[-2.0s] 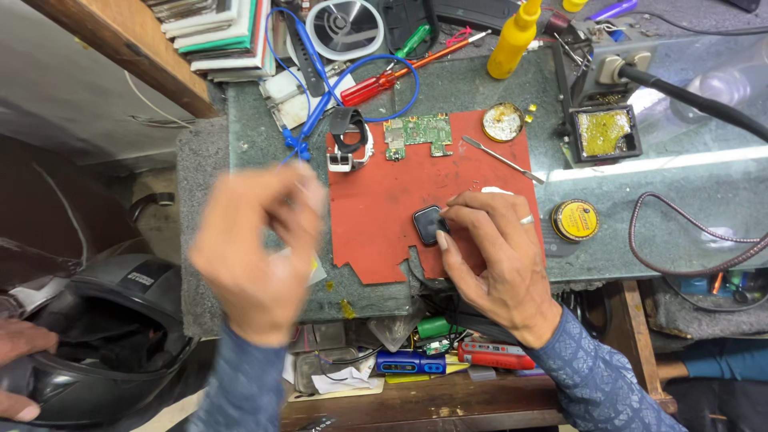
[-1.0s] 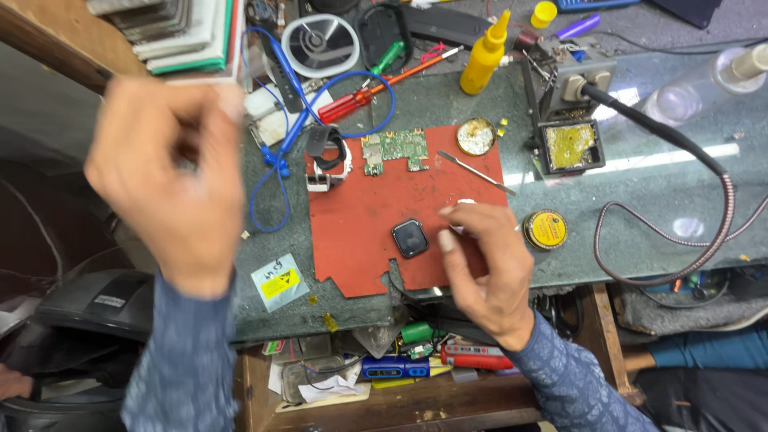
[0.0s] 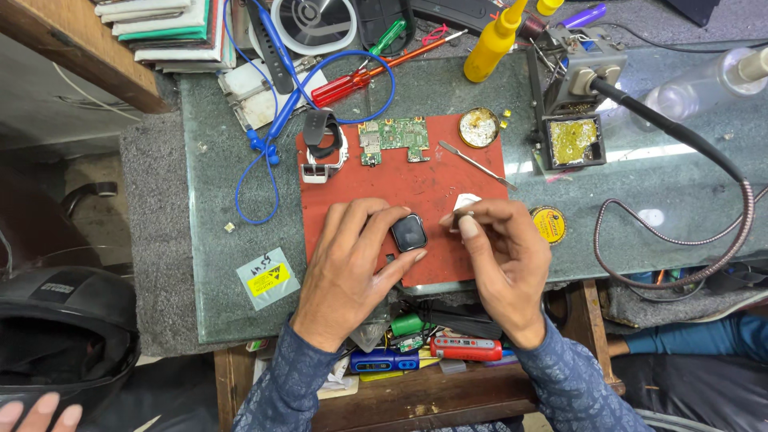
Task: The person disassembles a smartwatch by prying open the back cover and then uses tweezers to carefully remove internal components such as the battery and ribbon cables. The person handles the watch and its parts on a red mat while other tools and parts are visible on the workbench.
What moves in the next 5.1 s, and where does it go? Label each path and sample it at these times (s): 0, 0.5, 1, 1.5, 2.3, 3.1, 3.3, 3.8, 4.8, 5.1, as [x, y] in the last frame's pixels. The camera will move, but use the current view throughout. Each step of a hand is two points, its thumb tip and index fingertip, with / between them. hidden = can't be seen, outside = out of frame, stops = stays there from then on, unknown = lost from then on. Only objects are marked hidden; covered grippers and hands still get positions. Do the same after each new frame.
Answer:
thin metal razor blade: [458, 221] [455, 252] [483, 276] [470, 236] [446, 213] [449, 216] [449, 218] [437, 223] [451, 224] [451, 224]
left hand: [420, 258]/[403, 208] [423, 254]/[406, 205] [424, 260]/[404, 207] [425, 255]/[402, 204] [429, 257]/[405, 198] [422, 258]/[408, 214] [423, 259]/[406, 214] [426, 256]/[401, 211] [431, 270]/[412, 212] [434, 273]/[411, 216]
right hand: [468, 223]/[468, 209] [452, 255]/[457, 251] [485, 275]/[489, 271] [474, 240]/[478, 226] [454, 225]/[459, 201] [458, 227]/[462, 209] [459, 228]/[461, 209] [446, 231]/[451, 214] [461, 231]/[466, 213] [462, 231]/[467, 211]

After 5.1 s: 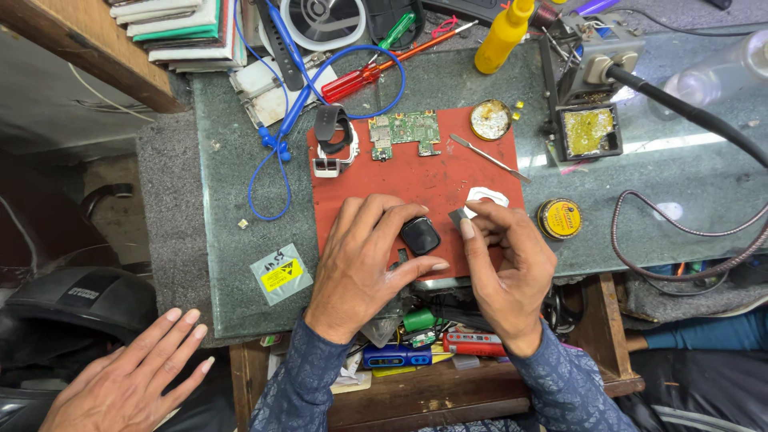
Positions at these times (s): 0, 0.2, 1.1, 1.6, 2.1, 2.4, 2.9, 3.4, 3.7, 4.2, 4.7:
thin metal razor blade: [458, 217] [460, 217] [464, 217] [462, 217] [451, 220] [440, 225] [437, 224] [435, 226] [436, 226] [439, 231] [439, 234]
left hand: [442, 268]/[418, 209] [448, 260]/[418, 211] [452, 245]/[418, 214] [424, 211]/[414, 214] [436, 268]/[423, 209] [434, 266]/[421, 208] [431, 264]/[418, 206] [433, 264]/[420, 210] [431, 265]/[418, 210] [429, 267]/[421, 209] [424, 265]/[421, 212]
right hand: [469, 225]/[475, 204] [469, 226]/[476, 203] [474, 227]/[486, 198] [472, 226]/[483, 201] [460, 230]/[463, 209] [448, 234]/[449, 216] [446, 230]/[448, 214] [446, 235]/[444, 219] [446, 234]/[446, 222] [448, 241]/[448, 226] [447, 242]/[448, 229]

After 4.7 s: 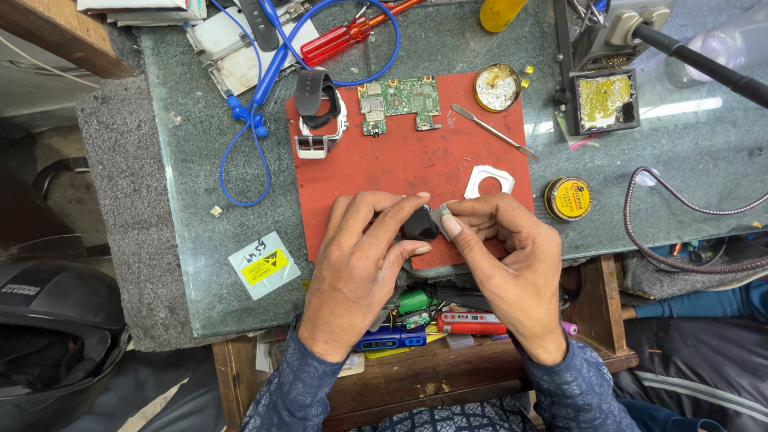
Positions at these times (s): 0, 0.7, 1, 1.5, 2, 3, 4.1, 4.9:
thin metal razor blade: [440, 216] [439, 221] [438, 223] [436, 223] [432, 227] [432, 225] [433, 237] [433, 234]
left hand: [425, 252]/[423, 193] [425, 252]/[419, 198] [423, 252]/[413, 210] [421, 252]/[412, 211] [420, 249]/[412, 213] [420, 252]/[415, 214] [418, 253]/[406, 221] [423, 252]/[409, 220]
right hand: [450, 225]/[450, 210] [450, 229]/[450, 213] [450, 232]/[451, 216] [448, 231]/[448, 215] [444, 237]/[449, 218] [446, 236]/[446, 220] [446, 245]/[449, 235] [445, 242]/[445, 232]

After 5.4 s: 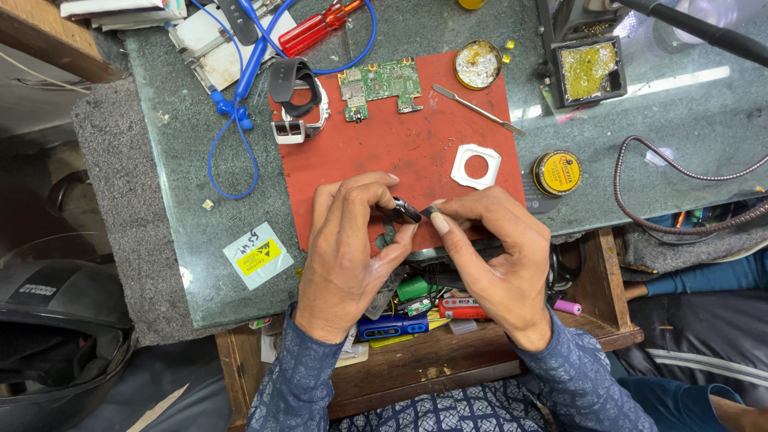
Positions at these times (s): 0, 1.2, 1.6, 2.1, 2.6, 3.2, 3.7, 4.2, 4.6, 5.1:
black square smartwatch body: [403, 211] [404, 208] [401, 203] [386, 207] [391, 205] [392, 204] [394, 204] [391, 208] stops
thin metal razor blade: [428, 212] [425, 211] [427, 207] [426, 196] [414, 193] [411, 192] [407, 192] [409, 193] [410, 195] [407, 199]
left hand: [410, 231]/[388, 195] [411, 228]/[397, 194] [413, 227]/[407, 197] [398, 232]/[380, 192] [397, 231]/[388, 181] [398, 230]/[385, 187] [398, 228]/[382, 182] [395, 231]/[381, 189] [406, 228]/[391, 186] [408, 226]/[390, 190]
right hand: [442, 218]/[442, 209] [436, 216]/[436, 209] [439, 211]/[438, 206] [438, 204]/[439, 192] [422, 203]/[423, 183] [418, 201]/[419, 181] [417, 201]/[416, 185] [416, 201]/[413, 184] [420, 205]/[419, 184] [419, 207]/[415, 190]

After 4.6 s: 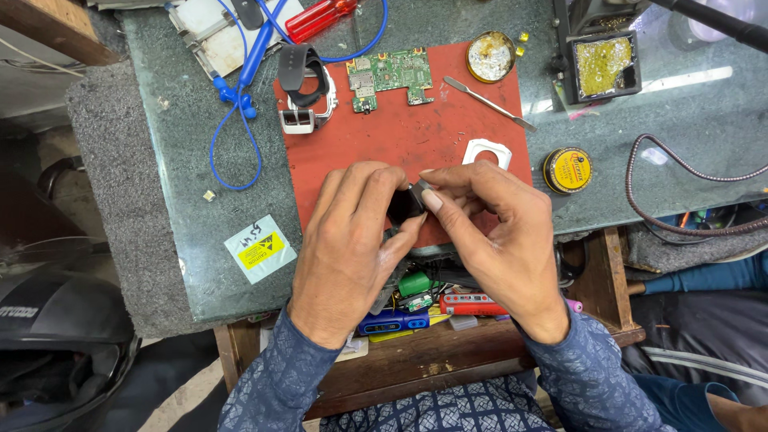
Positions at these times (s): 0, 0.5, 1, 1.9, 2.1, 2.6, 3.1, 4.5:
black square smartwatch body: [404, 205] [402, 208] [404, 209] [412, 211] [414, 206] [425, 188] [399, 170] [408, 185]
thin metal razor blade: [420, 190] [417, 194] [416, 196] [441, 200] [457, 177] [452, 169] stops
left hand: [415, 224]/[402, 180] [417, 222]/[401, 185] [418, 223]/[404, 186] [423, 229]/[403, 184] [417, 225]/[404, 186] [408, 204]/[407, 171] [421, 180]/[400, 119] [399, 204]/[412, 144]
right hand: [431, 200]/[429, 179] [429, 202]/[426, 184] [429, 204]/[426, 189] [452, 208]/[449, 192] [466, 181]/[464, 163] [435, 201]/[435, 175] [429, 189]/[424, 159] [432, 195]/[427, 176]

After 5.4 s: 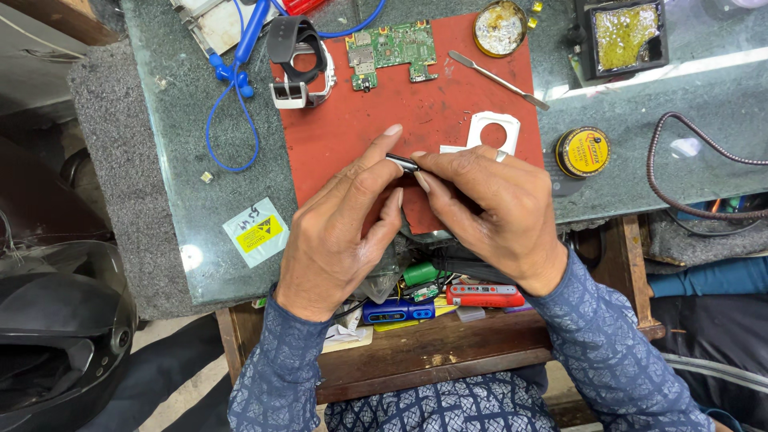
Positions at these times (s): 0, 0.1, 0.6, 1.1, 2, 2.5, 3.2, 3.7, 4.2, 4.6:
black square smartwatch body: [401, 164] [402, 164] [401, 164] [400, 163] [403, 161] [401, 164] [404, 161] [402, 168] [393, 164] [390, 153]
left hand: [397, 195]/[391, 163] [397, 194]/[391, 164] [392, 191]/[385, 159] [388, 189]/[384, 133] [387, 188]/[385, 130] [401, 195]/[381, 150] [406, 193]/[398, 173] [383, 214]/[394, 190] [358, 183]/[357, 160] [350, 163]/[334, 122]
right hand: [424, 179]/[421, 154] [424, 180]/[421, 153] [424, 178]/[419, 156] [426, 174]/[424, 157] [427, 169]/[425, 153] [428, 167]/[425, 148] [431, 160]/[429, 144] [435, 156]/[434, 134] [422, 183]/[406, 121] [402, 201]/[414, 123]

